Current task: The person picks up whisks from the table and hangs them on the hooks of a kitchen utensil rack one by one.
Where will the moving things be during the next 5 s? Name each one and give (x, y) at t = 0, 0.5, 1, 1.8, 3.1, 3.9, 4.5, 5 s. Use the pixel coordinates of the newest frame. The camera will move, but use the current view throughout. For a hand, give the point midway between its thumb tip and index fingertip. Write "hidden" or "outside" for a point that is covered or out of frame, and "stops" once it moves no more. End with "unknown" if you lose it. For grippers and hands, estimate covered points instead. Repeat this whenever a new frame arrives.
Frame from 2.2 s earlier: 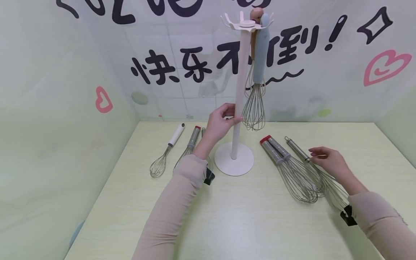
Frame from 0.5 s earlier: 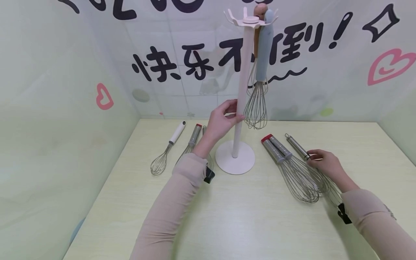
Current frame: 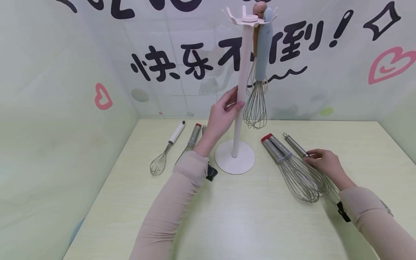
steel whisk with hanging loop: (311, 160) (312, 158) (315, 154) (322, 143) (326, 126) (330, 107) (328, 102) (329, 95)
white utensil rack: (241, 95) (241, 95) (241, 95) hidden (243, 97) (250, 98) stops
right hand: (298, 156) (300, 154) (304, 151) (309, 135) (314, 116) (319, 97) (317, 93) (318, 85)

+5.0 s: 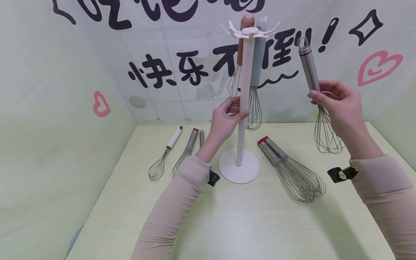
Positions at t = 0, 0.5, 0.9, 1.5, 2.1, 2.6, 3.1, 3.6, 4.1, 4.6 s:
steel whisk with hanging loop: (317, 97) (315, 87) (310, 85) (302, 85) (293, 88) (284, 90) (272, 93) (261, 92) stops
right hand: (307, 89) (305, 77) (300, 73) (291, 74) (283, 79) (275, 82) (263, 89) (257, 96) (257, 98) (265, 106)

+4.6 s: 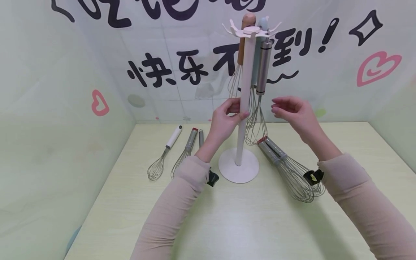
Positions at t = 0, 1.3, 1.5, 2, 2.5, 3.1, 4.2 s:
right hand: (265, 106) (282, 142) (282, 146) (279, 151) stops

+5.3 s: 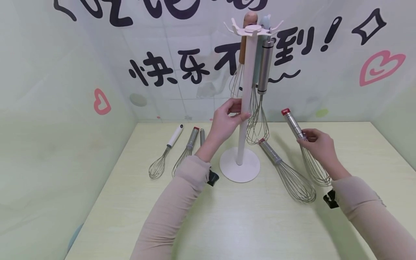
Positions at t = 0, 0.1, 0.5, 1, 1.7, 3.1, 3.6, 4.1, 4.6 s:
large red-capped steel whisk: (304, 144) (306, 142) (303, 135) (301, 127) (299, 119) (301, 102) (303, 98) stops
right hand: (294, 135) (294, 133) (294, 125) (292, 117) (290, 110) (293, 98) (294, 91) (295, 85) (292, 84)

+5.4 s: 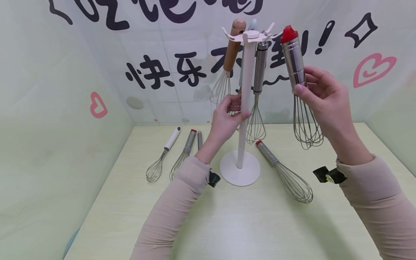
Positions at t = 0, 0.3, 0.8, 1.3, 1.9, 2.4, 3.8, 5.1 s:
large red-capped steel whisk: (300, 89) (297, 89) (290, 91) (281, 91) (273, 91) (269, 91) (262, 92) (262, 92)
right hand: (292, 78) (288, 78) (280, 81) (274, 82) (266, 85) (261, 89) (272, 95) (274, 140)

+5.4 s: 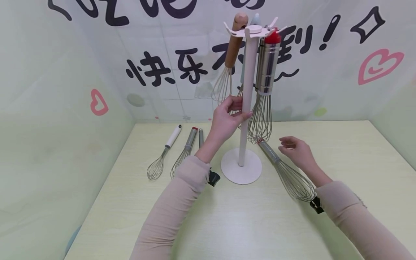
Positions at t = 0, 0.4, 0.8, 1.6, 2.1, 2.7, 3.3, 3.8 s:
slim red-capped steel whisk: (283, 168) (283, 168) (283, 168) (281, 167) (282, 167) (283, 166) (290, 156) (291, 146)
right hand: (274, 143) (272, 147) (270, 150) (266, 154) (266, 155) (269, 154) (277, 144) (281, 132)

